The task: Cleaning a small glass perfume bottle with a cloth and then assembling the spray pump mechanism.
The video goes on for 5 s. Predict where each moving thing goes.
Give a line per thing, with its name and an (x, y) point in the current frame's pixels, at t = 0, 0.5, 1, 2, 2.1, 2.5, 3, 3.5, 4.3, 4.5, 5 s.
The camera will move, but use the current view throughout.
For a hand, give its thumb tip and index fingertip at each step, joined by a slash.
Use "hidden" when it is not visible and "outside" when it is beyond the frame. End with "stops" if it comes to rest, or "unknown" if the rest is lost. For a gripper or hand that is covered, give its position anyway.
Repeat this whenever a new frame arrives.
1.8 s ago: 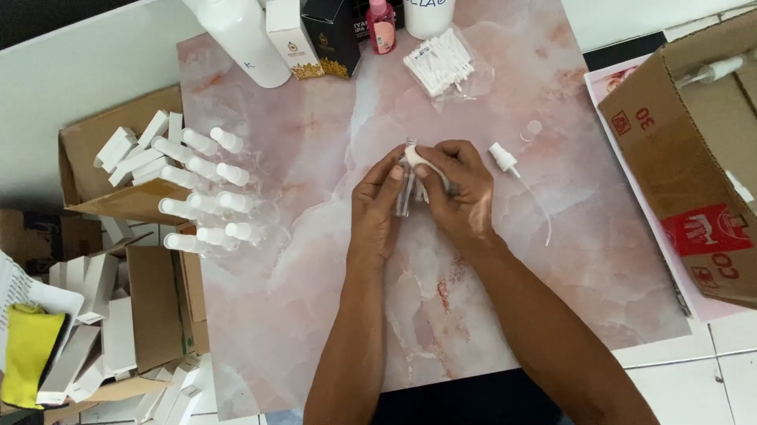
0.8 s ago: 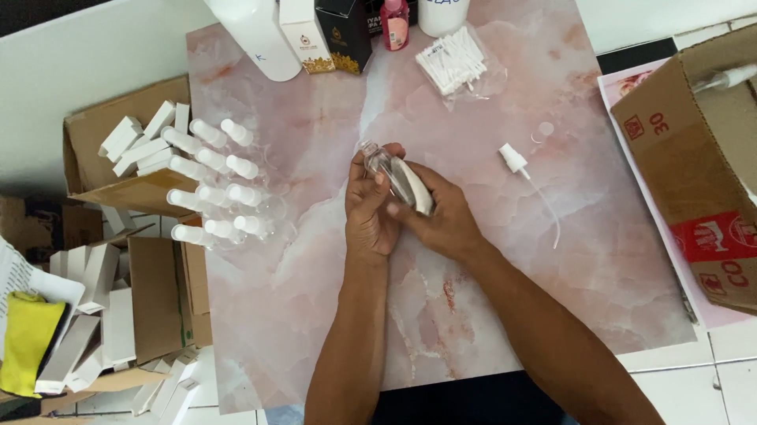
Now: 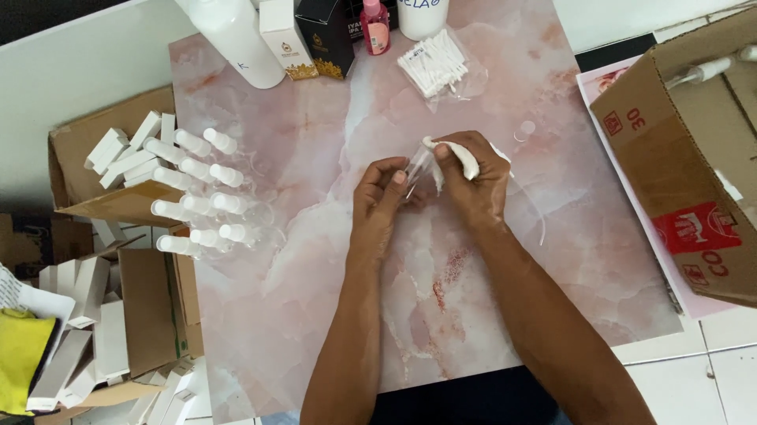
small clear glass bottle: (416, 169) (405, 171) (387, 162) (403, 181) (409, 179) (381, 177) (370, 171) (372, 175) (388, 192) (376, 179) (380, 194)
white cloth: (457, 158) (439, 161) (391, 184) (420, 172) (426, 166) (389, 188) (390, 191) (395, 182) (404, 179) (387, 195) (391, 192)
left hand: (404, 171)/(406, 160) (381, 162)/(403, 150) (367, 157)/(383, 154) (392, 166)/(414, 157) (396, 164)/(414, 151) (361, 159)/(388, 159) (343, 165)/(370, 151) (348, 162)/(378, 152) (352, 161)/(402, 147) (354, 152)/(381, 137) (330, 160)/(391, 138)
right hand: (436, 145)/(434, 146) (417, 160)/(426, 133) (389, 191)/(386, 188) (422, 155)/(425, 153) (434, 145)/(429, 146) (389, 183)/(388, 169) (396, 181)/(378, 169) (394, 181)/(386, 171) (405, 168)/(398, 155) (384, 187)/(379, 175) (389, 185)/(385, 180)

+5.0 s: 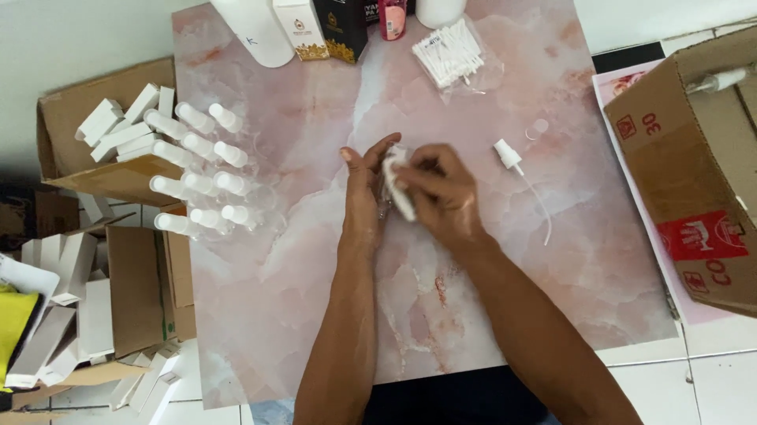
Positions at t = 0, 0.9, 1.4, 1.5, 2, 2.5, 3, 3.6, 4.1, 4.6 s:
small clear glass bottle: (386, 187) (385, 184) (375, 162) (382, 161) (399, 178) (385, 178) (381, 162) (400, 174) (389, 175) (378, 162)
white cloth: (399, 185) (401, 184) (387, 204) (388, 201) (417, 170) (403, 188) (395, 200) (417, 168) (406, 183) (390, 205)
left hand: (337, 148)/(400, 129) (371, 145)/(393, 149) (362, 147)/(364, 134) (366, 147)/(367, 136) (382, 152)/(393, 138) (358, 146)/(382, 148) (355, 146)/(375, 136) (388, 151)/(391, 135) (365, 145)/(388, 142) (358, 151)/(367, 138)
right hand: (397, 177)/(393, 172) (400, 171)/(398, 164) (386, 191)/(382, 181) (388, 187)/(386, 176) (418, 155)/(421, 144) (402, 174)/(404, 162) (388, 195)/(387, 178) (420, 157)/(418, 138) (406, 171)/(409, 154) (388, 194)/(384, 183)

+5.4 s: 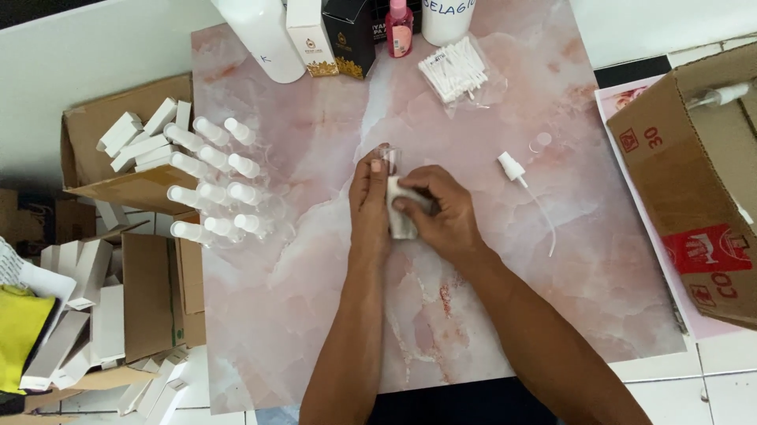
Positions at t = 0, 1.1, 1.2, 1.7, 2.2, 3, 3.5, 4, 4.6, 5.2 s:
small clear glass bottle: (389, 166) (407, 200) (409, 198) (385, 178) (429, 177) (411, 188) (408, 184) (393, 167) (402, 169) (358, 160)
white cloth: (400, 209) (435, 175) (438, 174) (411, 193) (475, 154) (418, 166) (426, 170) (445, 165) (429, 202) (410, 197)
left hand: (376, 161)/(387, 151) (397, 167)/(421, 181) (407, 168)/(424, 169) (359, 164)/(370, 143) (430, 181)/(415, 164) (396, 164)/(418, 154) (383, 158)/(416, 183) (391, 164)/(384, 145) (429, 177)/(408, 153) (376, 156)/(364, 151)
right hand: (395, 199)/(399, 183) (419, 181)/(419, 163) (422, 177)/(423, 163) (391, 207)/(392, 171) (463, 147)/(459, 148) (413, 180)/(416, 158) (428, 172)/(417, 170) (445, 158)/(434, 159) (422, 173)/(436, 170) (398, 202)/(408, 181)

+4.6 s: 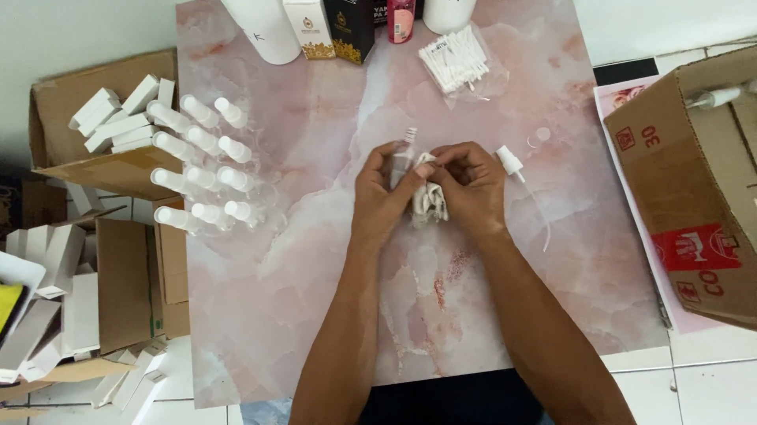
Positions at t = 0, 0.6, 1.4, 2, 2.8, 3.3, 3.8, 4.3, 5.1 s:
small clear glass bottle: (402, 159) (357, 149) (374, 154) (374, 150) (366, 155) (381, 163) (403, 170) (406, 182) (409, 149)
white cloth: (428, 195) (409, 189) (415, 174) (399, 193) (409, 172) (420, 162) (436, 155) (444, 164) (438, 164)
left hand: (430, 169)/(408, 143) (376, 145)/(363, 140) (401, 164)/(374, 142) (362, 148)/(377, 137) (391, 154)/(379, 139) (395, 158)/(397, 146) (384, 150)/(411, 140) (395, 153)/(417, 165) (410, 156)/(403, 132)
right hand: (422, 165)/(437, 162) (397, 194)/(408, 172) (418, 172)/(417, 140) (389, 195)/(385, 184) (411, 171)/(403, 166) (409, 164)/(411, 159) (423, 157)/(425, 142) (430, 154)/(427, 148) (427, 157)/(417, 148)

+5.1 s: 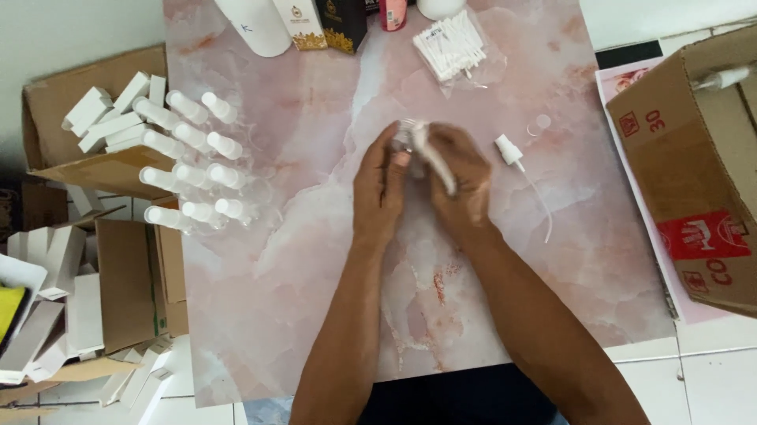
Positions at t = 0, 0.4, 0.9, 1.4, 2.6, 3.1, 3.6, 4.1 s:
small clear glass bottle: (403, 142) (367, 144) (374, 147) (359, 139) (390, 158) (382, 147) (417, 162) (389, 152)
white cloth: (433, 157) (411, 170) (430, 164) (406, 166) (401, 165) (390, 180) (432, 150) (409, 162)
left hand: (404, 149)/(397, 124) (354, 148)/(358, 130) (389, 153)/(364, 126) (374, 146)/(359, 127) (371, 138)/(390, 133) (366, 144)/(381, 131) (404, 145)/(410, 127) (379, 146)/(390, 123)
right hand: (422, 149)/(412, 141) (406, 172)/(399, 179) (402, 155)/(406, 169) (394, 175)/(396, 154) (403, 160)/(402, 145) (388, 182)/(386, 168) (440, 140)/(436, 128) (392, 179)/(401, 135)

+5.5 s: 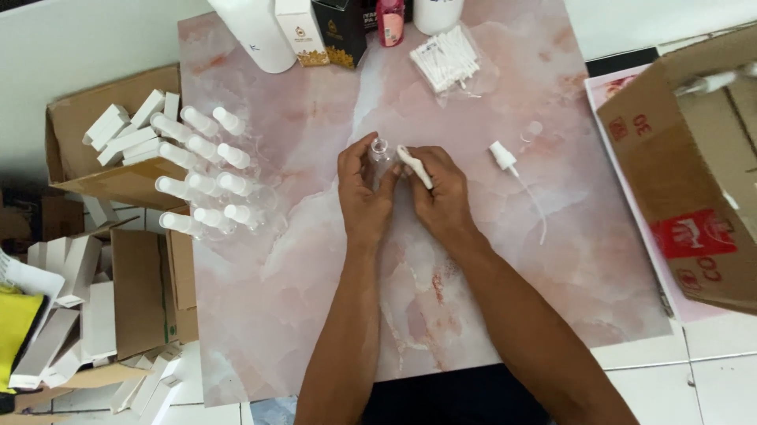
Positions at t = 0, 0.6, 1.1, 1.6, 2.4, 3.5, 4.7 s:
white cloth: (415, 166) (450, 177) (545, 191) (516, 175) (455, 160) (466, 183) (474, 183)
white spray pump with dip tube: (506, 159) (506, 159) (506, 157) (479, 191) (447, 176) (449, 168) (450, 168)
left hand: (400, 167)/(374, 135) (416, 216)/(413, 198) (523, 165)/(488, 156) (491, 196)/(477, 188) (454, 176)/(447, 162) (450, 168)/(443, 155) (451, 174)/(445, 157)
right hand: (408, 165)/(399, 157) (454, 167)/(451, 167) (550, 198)/(549, 187) (512, 171)/(515, 158) (460, 166)/(463, 157) (455, 169)/(452, 160) (459, 170)/(458, 161)

